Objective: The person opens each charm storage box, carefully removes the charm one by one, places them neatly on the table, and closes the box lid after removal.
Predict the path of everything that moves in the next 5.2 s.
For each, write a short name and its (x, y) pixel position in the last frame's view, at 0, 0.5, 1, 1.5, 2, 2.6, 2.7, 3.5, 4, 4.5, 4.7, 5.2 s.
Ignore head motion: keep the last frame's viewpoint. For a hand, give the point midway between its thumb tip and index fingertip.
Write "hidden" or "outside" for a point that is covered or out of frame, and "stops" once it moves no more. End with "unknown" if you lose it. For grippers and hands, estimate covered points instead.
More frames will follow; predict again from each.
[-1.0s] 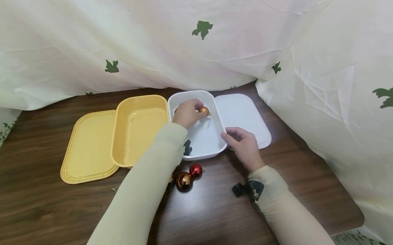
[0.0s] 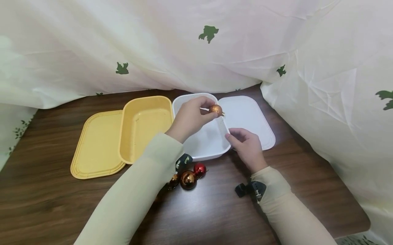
small orange glitter bauble: (216, 110) (218, 129) (215, 150) (214, 166) (216, 169) (216, 172) (216, 172) stops
left hand: (221, 111) (221, 130) (219, 154) (217, 171) (218, 175) (215, 176) (215, 175) (212, 173) (218, 162) (199, 123) (195, 116) (192, 108)

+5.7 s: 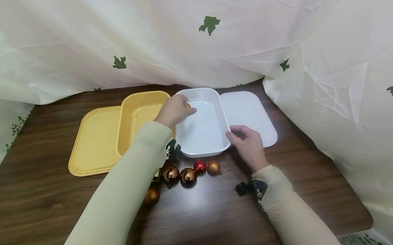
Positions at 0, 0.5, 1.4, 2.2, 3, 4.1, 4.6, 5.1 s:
small orange glitter bauble: (187, 107) hidden hidden hidden (198, 115) (201, 116) (202, 118) (201, 120)
left hand: (193, 106) (196, 105) (194, 109) (195, 111) (202, 112) (207, 115) (207, 116) (207, 119)

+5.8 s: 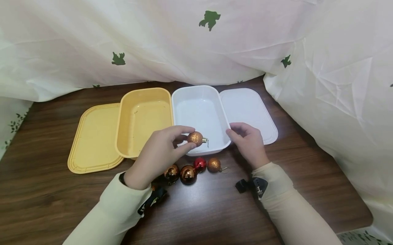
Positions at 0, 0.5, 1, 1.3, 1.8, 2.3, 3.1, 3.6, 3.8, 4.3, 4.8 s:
small orange glitter bauble: (195, 139) (195, 159) (205, 175) (207, 177) (206, 177) (204, 178) stops
left hand: (199, 140) (197, 162) (208, 177) (211, 179) (210, 180) (209, 181) (208, 181) (203, 171) (187, 160) (144, 147) (89, 136)
right hand: (230, 128) (231, 128) (230, 129) (230, 128) (230, 128) (230, 128) (230, 128) (232, 126) (232, 125) (233, 122) (210, 130)

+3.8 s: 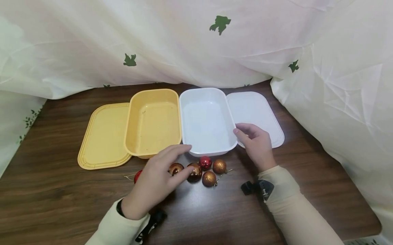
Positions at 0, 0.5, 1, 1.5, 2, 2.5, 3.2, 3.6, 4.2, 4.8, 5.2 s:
yellow plastic box lid: (107, 135) (107, 135) (107, 135) (107, 135) (107, 135) (107, 135) (107, 135) (107, 135) (105, 136) (102, 136) (98, 132)
left hand: (195, 160) (153, 146) (100, 133) (83, 136) (78, 144) (75, 152) (74, 152) (74, 154) (72, 154) (75, 151) (67, 145)
right hand: (239, 127) (240, 124) (217, 131) (191, 141) (173, 149) (149, 153) (121, 165) (120, 166) (116, 167) (106, 169) (94, 167)

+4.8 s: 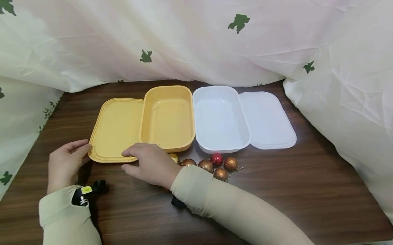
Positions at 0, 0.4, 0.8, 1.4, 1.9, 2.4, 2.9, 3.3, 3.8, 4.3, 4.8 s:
yellow plastic box lid: (119, 129) (116, 126) (115, 121) (116, 115) (118, 112) (122, 110) (111, 106) (107, 107) (104, 104) (111, 100) (126, 98)
left hand: (92, 143) (86, 137) (87, 133) (90, 128) (95, 128) (99, 130) (104, 129) (101, 127) (112, 130) (109, 127) (111, 125)
right hand: (123, 162) (112, 158) (101, 151) (93, 144) (95, 137) (102, 133) (108, 125) (114, 120) (117, 116) (131, 116) (149, 111)

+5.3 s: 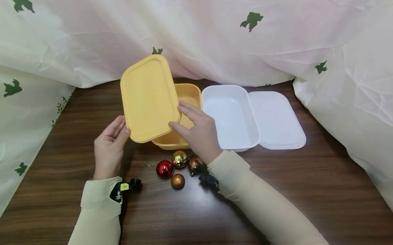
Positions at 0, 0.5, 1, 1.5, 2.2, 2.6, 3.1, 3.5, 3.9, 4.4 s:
yellow plastic box lid: (150, 99) (162, 104) (169, 108) (170, 110) (174, 113) stops
left hand: (126, 121) (135, 123) (141, 124) (143, 124) (147, 124) (148, 124) unknown
right hand: (175, 114) (187, 123) (194, 128) (195, 132) (199, 132) stops

